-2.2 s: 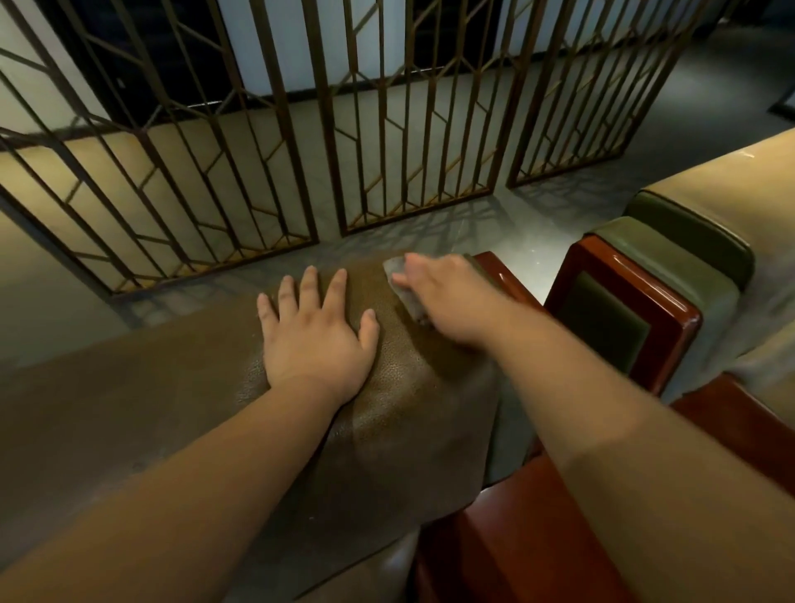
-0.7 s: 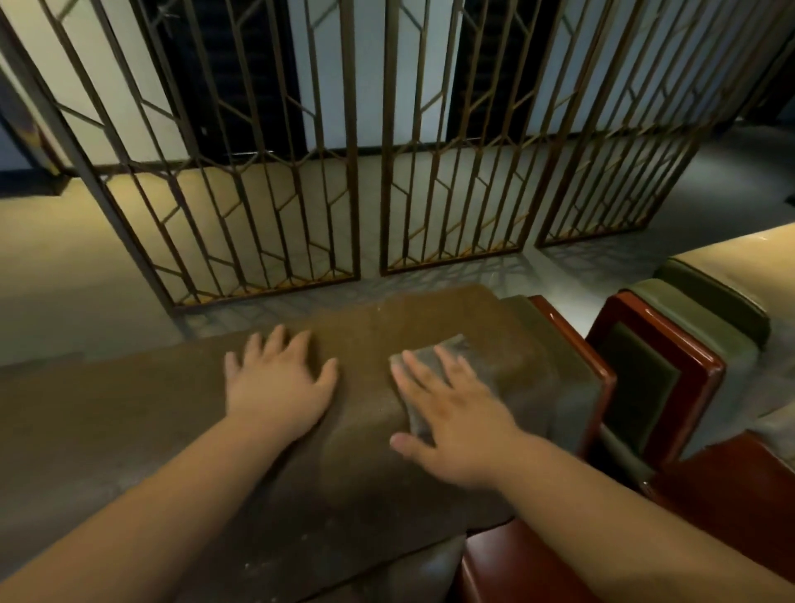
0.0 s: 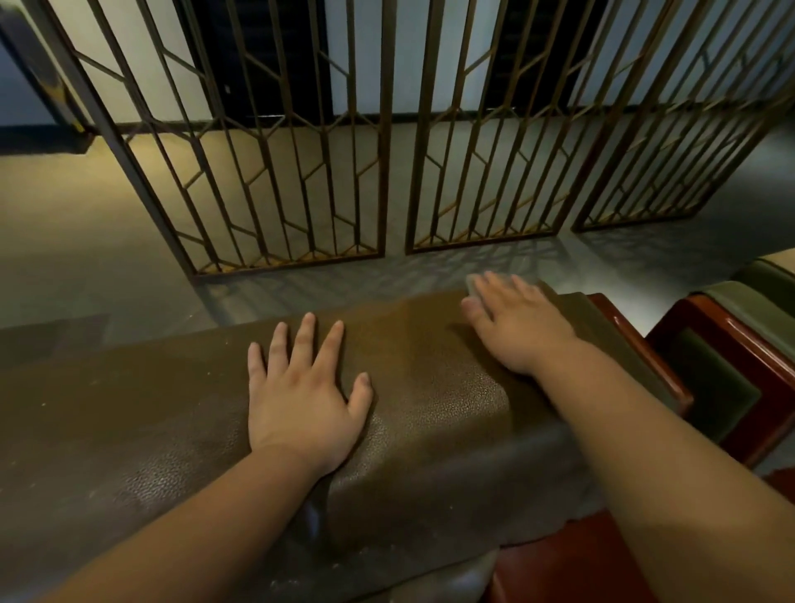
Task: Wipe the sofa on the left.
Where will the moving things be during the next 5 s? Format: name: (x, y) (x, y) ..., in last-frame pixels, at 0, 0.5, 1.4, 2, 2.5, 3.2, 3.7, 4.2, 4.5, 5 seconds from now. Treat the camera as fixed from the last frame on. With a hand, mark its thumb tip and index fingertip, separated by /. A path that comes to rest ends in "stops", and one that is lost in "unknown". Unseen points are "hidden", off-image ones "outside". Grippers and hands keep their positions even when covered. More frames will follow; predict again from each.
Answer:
small grey cleaning cloth: (484, 291) (518, 310) (453, 324) (425, 322) (394, 384) (222, 473) (150, 487) (89, 479) (295, 374) (264, 341)
left hand: (367, 366)/(336, 316) (364, 369)/(339, 318) (362, 365)/(336, 318) (361, 368)/(327, 318) (153, 419)/(136, 377) outside (9, 476)/outside (19, 476)/(3, 423) outside outside
right hand: (463, 299)/(471, 268) (496, 322)/(506, 287) (456, 336)/(452, 293) (408, 335)/(409, 298) (368, 415)/(377, 350) (217, 505)/(210, 425) (88, 561)/(118, 461) (21, 562)/(69, 457) (274, 397)/(306, 346) (234, 359)/(273, 318)

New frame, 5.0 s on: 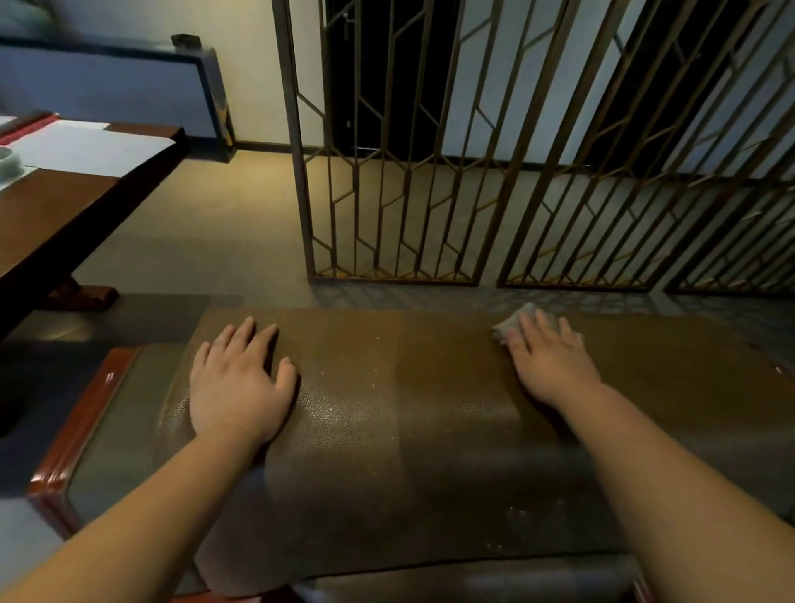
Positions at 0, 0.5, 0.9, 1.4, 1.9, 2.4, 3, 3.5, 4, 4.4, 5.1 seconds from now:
small grey cleaning cloth: (520, 324) (472, 314) (363, 331) (360, 347) (295, 336) (221, 324) (248, 425) (317, 446) (520, 439) (636, 461) (705, 450)
left hand: (288, 357)/(269, 327) (287, 356)/(269, 328) (285, 357)/(268, 329) (278, 356)/(273, 320) (212, 415)/(184, 372) (205, 413)/(171, 373) (204, 415)/(197, 377) (216, 412)/(206, 368) (512, 414)/(504, 374) (582, 433)/(597, 394) (676, 426)/(677, 394)
right hand: (507, 332)/(518, 310) (464, 315)/(478, 298) (364, 343)/(367, 309) (363, 369)/(356, 323) (280, 357)/(290, 315) (216, 334)/(210, 311) (244, 488)/(227, 430) (317, 510)/(295, 451) (456, 488)/(481, 431) (575, 473)/(634, 460) (669, 456)/(691, 432)

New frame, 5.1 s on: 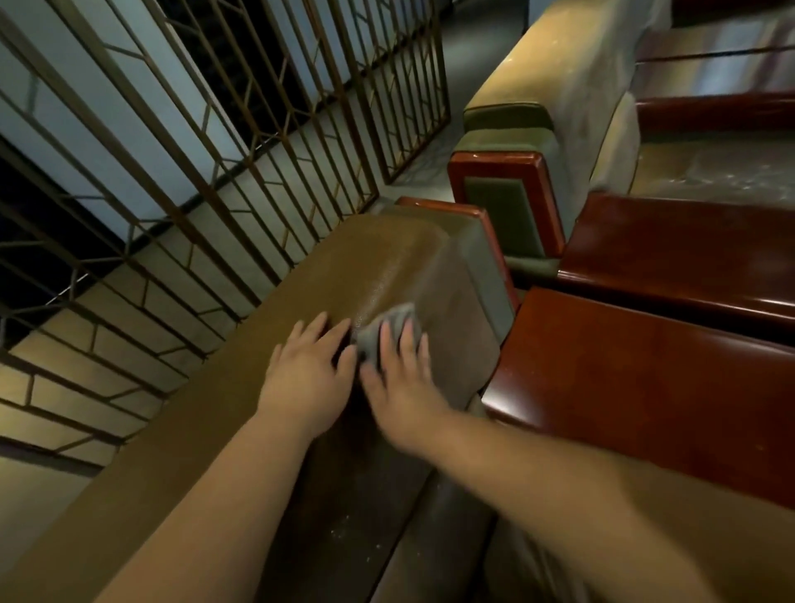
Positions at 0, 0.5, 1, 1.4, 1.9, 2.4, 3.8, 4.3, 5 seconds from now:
small grey cleaning cloth: (386, 332) (434, 337) (450, 329) (482, 353) (491, 345) (483, 347) (412, 368) (406, 388) (380, 470)
left hand: (353, 341)/(343, 310) (397, 319)/(380, 280) (398, 328)/(380, 281) (398, 329)/(379, 280) (398, 328)/(378, 281) (399, 327)/(380, 280) (307, 411)/(303, 365) (301, 415)/(295, 368) (301, 416)/(288, 370)
right hand: (368, 367)/(375, 326) (419, 351)/(437, 325) (423, 348)/(453, 326) (457, 358)/(481, 347) (471, 339)/(489, 343) (465, 346)/(478, 349) (376, 386)/(410, 355) (366, 416)/(407, 379) (346, 507)/(376, 457)

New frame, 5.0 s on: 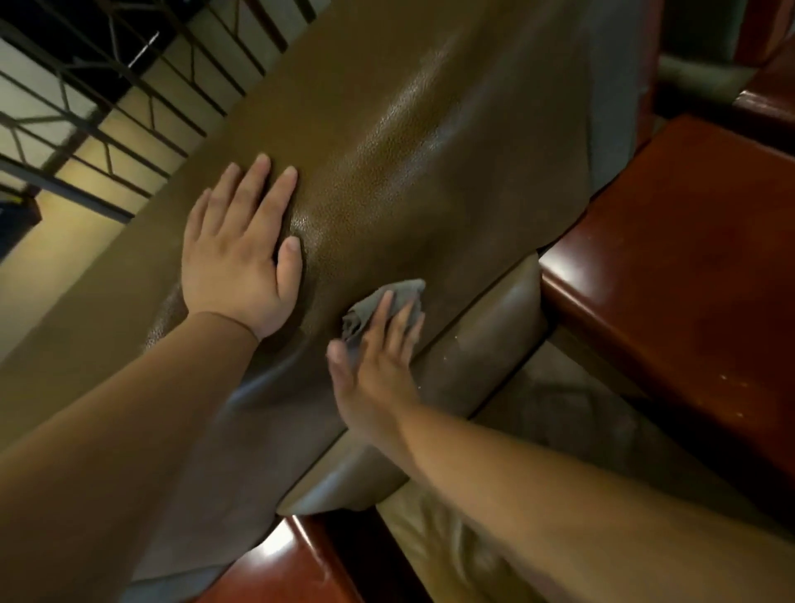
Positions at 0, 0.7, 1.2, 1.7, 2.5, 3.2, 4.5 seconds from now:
small grey cleaning cloth: (383, 311) (465, 271) (395, 297) (409, 312) (350, 364) (412, 335) (170, 439)
left hand: (291, 231)/(279, 168) (290, 230)/(274, 165) (294, 233)/(281, 166) (293, 230)/(276, 165) (269, 388)/(281, 303) (252, 413)/(259, 354) (67, 480)/(60, 408)
right hand: (332, 339)/(385, 295) (424, 266)/(471, 260) (346, 309)/(403, 270) (366, 323)/(412, 299) (308, 387)/(351, 345) (374, 341)/(425, 315) (122, 480)/(176, 409)

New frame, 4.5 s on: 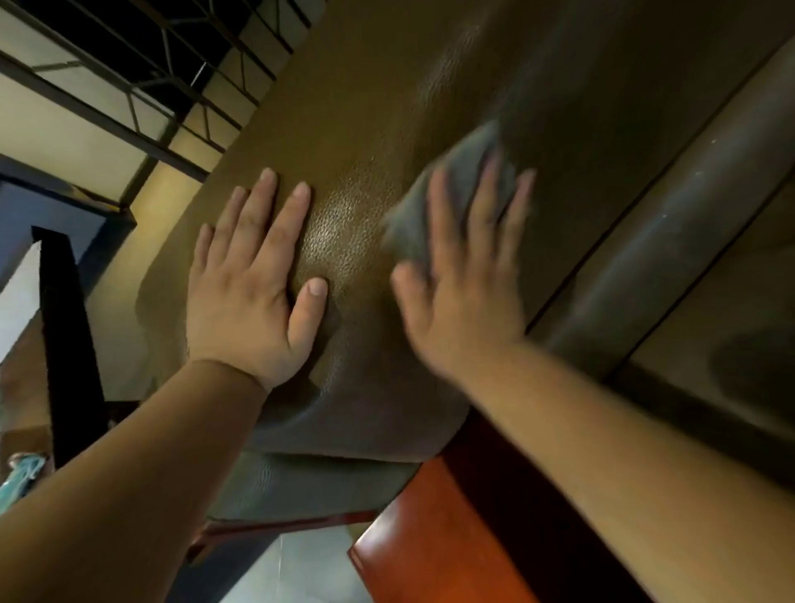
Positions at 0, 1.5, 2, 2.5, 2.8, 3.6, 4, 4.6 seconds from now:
small grey cleaning cloth: (450, 196) (453, 367) (493, 338) (530, 310) (603, 262) (657, 242) (637, 271) (668, 219)
left hand: (319, 268)/(297, 188) (329, 321)/(272, 243) unknown
right hand: (397, 251)/(444, 169) (399, 394)/(450, 349) unknown

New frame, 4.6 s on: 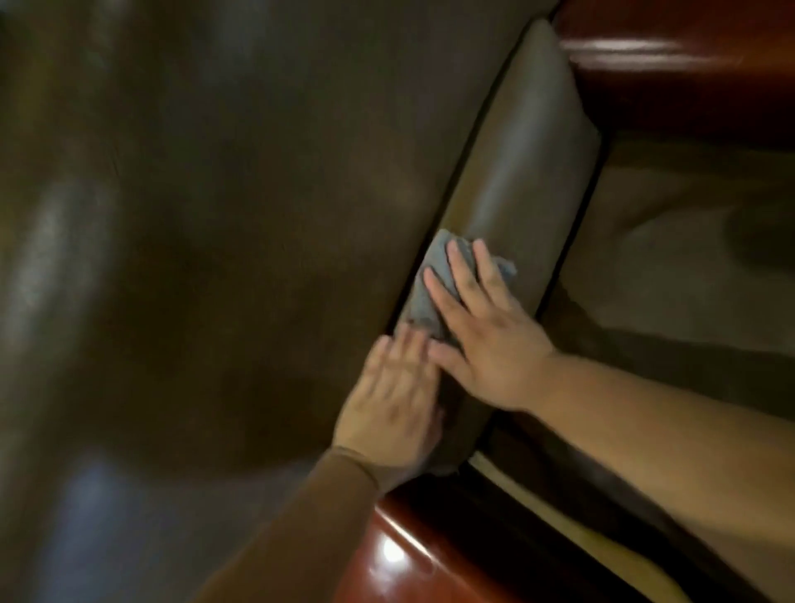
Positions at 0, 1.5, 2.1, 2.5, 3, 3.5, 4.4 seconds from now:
small grey cleaning cloth: (451, 279) (487, 169) (501, 177) (532, 211) (554, 216) (568, 202) (521, 203)
left hand: (437, 398)/(426, 335) (490, 313)/(492, 269) (491, 312)/(496, 262) (496, 315)/(497, 264) (494, 315)/(499, 251) (494, 315)/(497, 257) (493, 314)/(492, 257)
right hand: (426, 333)/(431, 265) (475, 200)/(462, 166) (482, 225)/(474, 171) (511, 249)/(529, 203) (535, 233)/(552, 200) (534, 217)/(568, 190) (500, 244)/(522, 178)

